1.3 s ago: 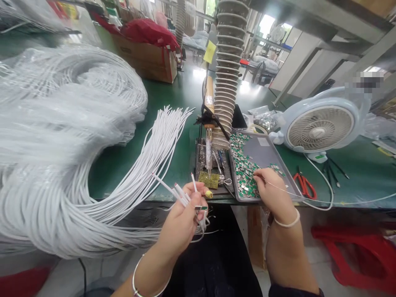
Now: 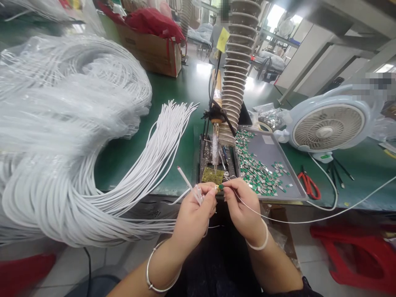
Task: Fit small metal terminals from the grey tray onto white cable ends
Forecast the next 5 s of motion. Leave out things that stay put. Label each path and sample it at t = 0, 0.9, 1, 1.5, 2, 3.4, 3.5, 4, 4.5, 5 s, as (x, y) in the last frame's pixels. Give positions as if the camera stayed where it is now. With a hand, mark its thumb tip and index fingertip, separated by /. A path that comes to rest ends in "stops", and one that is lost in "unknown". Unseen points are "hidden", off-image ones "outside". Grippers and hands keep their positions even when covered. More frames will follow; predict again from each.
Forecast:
bunch of white cable ends: (196, 194) (195, 194) (194, 193) (193, 187) (194, 181) (194, 188) (194, 189) (195, 190) stops
thin solder wire: (303, 222) (304, 220) (304, 227) (301, 210) (304, 210) (306, 209) (306, 202) (302, 193) (308, 212) (309, 210)
small green and metal terminal: (222, 187) (219, 188) (219, 186) (217, 180) (218, 175) (215, 187) (216, 188) (216, 186) (221, 188) (219, 192)
left hand: (196, 187)/(194, 193) (194, 190)/(193, 198) (193, 188)/(191, 196) (193, 181)/(191, 187) (193, 177)/(191, 182) (193, 184)/(189, 192) stops
right hand: (206, 187)/(200, 188) (205, 190)/(198, 188) (208, 192)/(200, 182) (206, 194)/(199, 187) (204, 189)/(197, 181) (207, 189)/(198, 183) (206, 188)/(197, 184) (195, 190)/(196, 189) (205, 190)/(200, 189) (206, 190)/(198, 191)

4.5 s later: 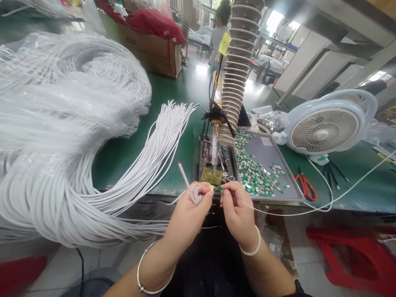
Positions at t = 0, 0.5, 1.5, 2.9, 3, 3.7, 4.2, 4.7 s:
bunch of white cable ends: (194, 194) (194, 194) (195, 194) (195, 189) (195, 189) (195, 188) (196, 181) (196, 181)
thin solder wire: (303, 212) (304, 210) (301, 229) (296, 200) (295, 198) (296, 205) stops
small green and metal terminal: (219, 189) (217, 193) (218, 193) (217, 184) (216, 184) (216, 181) (216, 176) (217, 175)
left hand: (192, 188)/(189, 192) (191, 187)/(189, 193) (191, 189)/(188, 192) (192, 185)/(188, 193) (192, 186)/(188, 192) (190, 183)/(188, 190) (191, 177)/(190, 181) (191, 176)/(191, 178)
right hand: (204, 190)/(198, 189) (204, 191)/(196, 191) (208, 202)/(203, 192) (207, 195)/(200, 190) (207, 194)/(199, 190) (205, 194)/(197, 188) (204, 189)/(197, 182) (204, 189)/(196, 182)

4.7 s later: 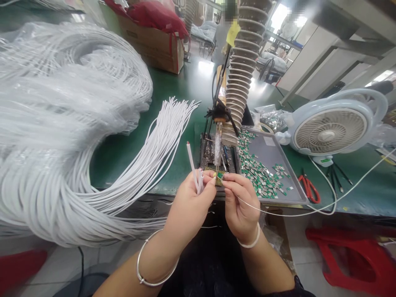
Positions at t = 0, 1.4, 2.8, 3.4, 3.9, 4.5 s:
bunch of white cable ends: (198, 181) (201, 188) (199, 180) (198, 191) (190, 199) (197, 197)
thin solder wire: (306, 214) (309, 224) (310, 210) (310, 209) (327, 248) (326, 240)
small green and metal terminal: (220, 176) (220, 184) (218, 174) (217, 187) hidden hidden
left hand: (193, 176)/(193, 179) (195, 187)/(195, 193) (192, 177)/(191, 179) (190, 188)/(193, 194) (186, 192)/(191, 195) (193, 191)/(190, 194)
right hand: (206, 190)/(199, 183) (207, 191)/(200, 185) (206, 186)/(198, 180) (204, 195)/(196, 191) (217, 200)/(209, 194) (220, 195)/(212, 189)

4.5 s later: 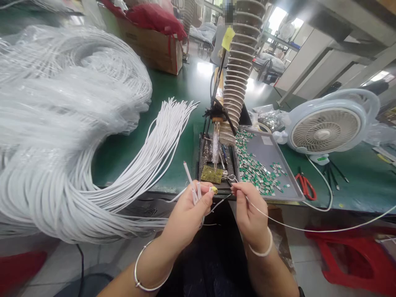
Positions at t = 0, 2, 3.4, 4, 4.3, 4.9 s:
bunch of white cable ends: (196, 194) (195, 195) (201, 201) (207, 203) (208, 205) (207, 206)
thin solder wire: (316, 231) (368, 228) (329, 214) (327, 213) (324, 203) (325, 208)
red-handled cutters: (304, 183) (304, 208) (256, 224) (255, 225) (254, 227) (252, 233)
left hand: (191, 189)/(188, 192) (192, 191)/(192, 198) (192, 211)/(195, 221) (194, 213)/(193, 225) (194, 218)/(192, 229) (193, 220)/(193, 231)
right hand: (218, 192)/(209, 186) (272, 200)/(268, 191) (233, 228)/(231, 227) (232, 229)/(235, 229) (231, 235)/(232, 232) (224, 239)/(230, 239)

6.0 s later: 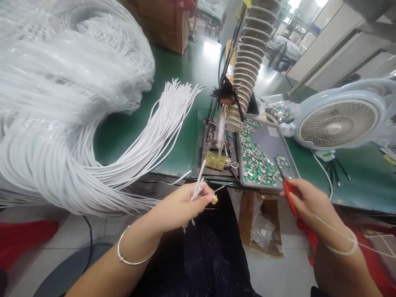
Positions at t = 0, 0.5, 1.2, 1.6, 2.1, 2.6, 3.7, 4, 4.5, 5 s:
bunch of white cable ends: (197, 191) (191, 186) (198, 181) (200, 183) (204, 184) (203, 184) (202, 182) (201, 182) (197, 182) (197, 179)
thin solder wire: (362, 245) (350, 224) (334, 199) (329, 199) (303, 207) (302, 196) (304, 213) (304, 205) (300, 200) (303, 223)
red-handled cutters: (288, 192) (294, 182) (303, 167) stops
small green and metal terminal: hidden hidden hidden (251, 165) (225, 180) (221, 182) (224, 180) (222, 178) stops
left hand: (191, 196)/(190, 202) (191, 185)/(188, 192) (195, 179)/(190, 186) (193, 179)/(191, 186) (196, 180)/(195, 184) (195, 180)/(194, 185) (196, 179)/(195, 183) (197, 178)/(197, 186) (195, 179)/(192, 189) (195, 175)/(191, 184)

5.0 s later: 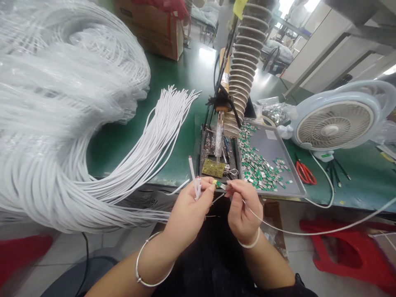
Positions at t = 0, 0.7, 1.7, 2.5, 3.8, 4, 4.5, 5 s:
bunch of white cable ends: (197, 187) (196, 179) (197, 169) (196, 176) (201, 192) stops
thin solder wire: (309, 234) (306, 224) (308, 217) (308, 223) (309, 208) (309, 217) (310, 221) (310, 228)
small green and metal terminal: (220, 185) (219, 177) (221, 168) (218, 176) (223, 189) (221, 187) (221, 188) (222, 193)
left hand: (194, 184)/(191, 193) (194, 176)/(188, 185) (196, 168)/(189, 176) (194, 176)/(189, 183) (198, 191)/(199, 203) (197, 190)/(197, 203) stops
right hand: (212, 194)/(206, 184) (207, 193)/(199, 184) (206, 184)/(198, 175) (208, 189)/(201, 179) (204, 192)/(201, 189) (204, 192)/(200, 192) (204, 194)/(197, 196) (206, 194)/(199, 191)

